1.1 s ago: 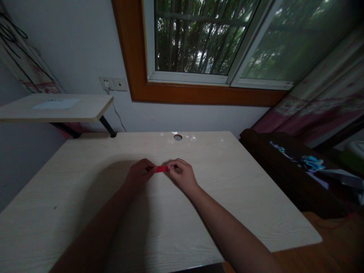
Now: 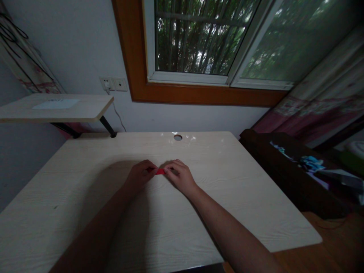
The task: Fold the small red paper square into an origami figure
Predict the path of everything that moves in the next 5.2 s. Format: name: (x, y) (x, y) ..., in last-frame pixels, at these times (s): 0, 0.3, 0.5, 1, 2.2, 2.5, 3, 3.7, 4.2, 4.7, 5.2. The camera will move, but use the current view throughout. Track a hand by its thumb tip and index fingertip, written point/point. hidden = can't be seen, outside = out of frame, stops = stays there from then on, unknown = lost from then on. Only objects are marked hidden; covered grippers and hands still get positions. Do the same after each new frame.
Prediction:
left hand: (157, 171)/(156, 172) (154, 169)/(154, 171) (153, 167)/(152, 169) (150, 164)/(150, 165) (157, 170)/(156, 173) (154, 168)/(154, 169) (155, 167)/(154, 170) (154, 167)/(153, 170) (153, 167)/(152, 170) stops
right hand: (165, 170)/(164, 172) (167, 167)/(165, 168) (169, 166)/(166, 168) (170, 165)/(168, 166) (166, 170)/(164, 172) (172, 164)/(171, 166) (168, 168)/(166, 168) (168, 167)/(167, 168) (169, 166)/(168, 168) stops

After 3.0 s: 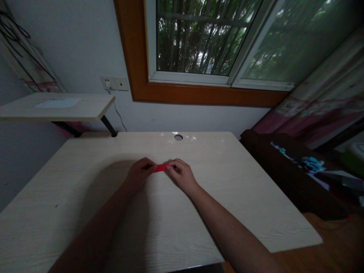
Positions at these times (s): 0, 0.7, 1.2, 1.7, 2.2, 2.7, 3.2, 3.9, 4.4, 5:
left hand: (156, 167)/(155, 169) (155, 167)/(154, 170) (153, 167)/(153, 169) (153, 166)/(151, 168) (152, 166)/(151, 168) (151, 164)/(151, 165) (158, 170)/(160, 164) (160, 174)/(162, 164) stops

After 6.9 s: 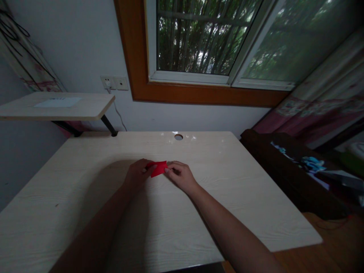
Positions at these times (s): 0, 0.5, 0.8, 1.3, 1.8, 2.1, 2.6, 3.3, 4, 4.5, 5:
left hand: (154, 166)/(154, 165) (153, 164)/(151, 168) (155, 167)/(153, 173) (158, 171)/(153, 176) (157, 170)/(155, 175) (156, 169)/(155, 173) (156, 165)/(154, 154) (150, 172)/(156, 166) (157, 171)/(157, 167) stops
right hand: (166, 170)/(165, 173) (168, 168)/(167, 170) (172, 163)/(170, 167) (167, 169)/(166, 173) (170, 165)/(168, 168) (169, 165)/(169, 166) (169, 168)/(164, 167) (171, 168)/(166, 166) (166, 170)/(165, 168) (167, 169)/(165, 170) (166, 168)/(168, 169)

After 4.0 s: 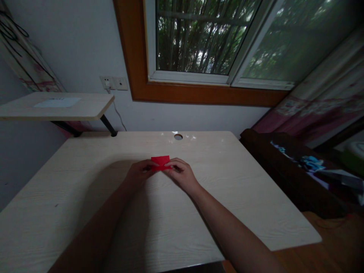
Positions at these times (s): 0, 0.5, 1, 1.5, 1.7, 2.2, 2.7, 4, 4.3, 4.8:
small red paper square: (160, 163) (162, 164) (163, 166) (163, 167) (163, 167) (163, 169) stops
left hand: (157, 171)/(157, 167) (158, 171)/(158, 170) (158, 171)/(156, 169) (159, 172)/(160, 165) (160, 172)/(161, 166) (161, 173)/(162, 168) (161, 174)/(160, 166) (160, 175)/(160, 167) (160, 173)/(160, 167) (159, 175)/(166, 168)
right hand: (166, 170)/(165, 168) (166, 169)/(165, 170) (166, 168)/(168, 169) (166, 169)/(169, 161) (166, 169)/(167, 163) (165, 169)/(166, 167) (165, 168)/(167, 164) stops

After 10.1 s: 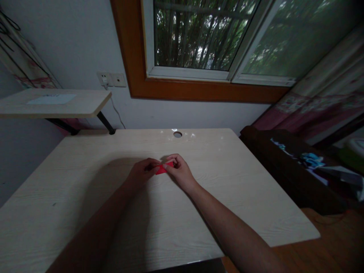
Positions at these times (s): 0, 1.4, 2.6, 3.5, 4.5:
left hand: (158, 169)/(160, 165) (156, 168)/(162, 165) (156, 165)/(155, 168) stops

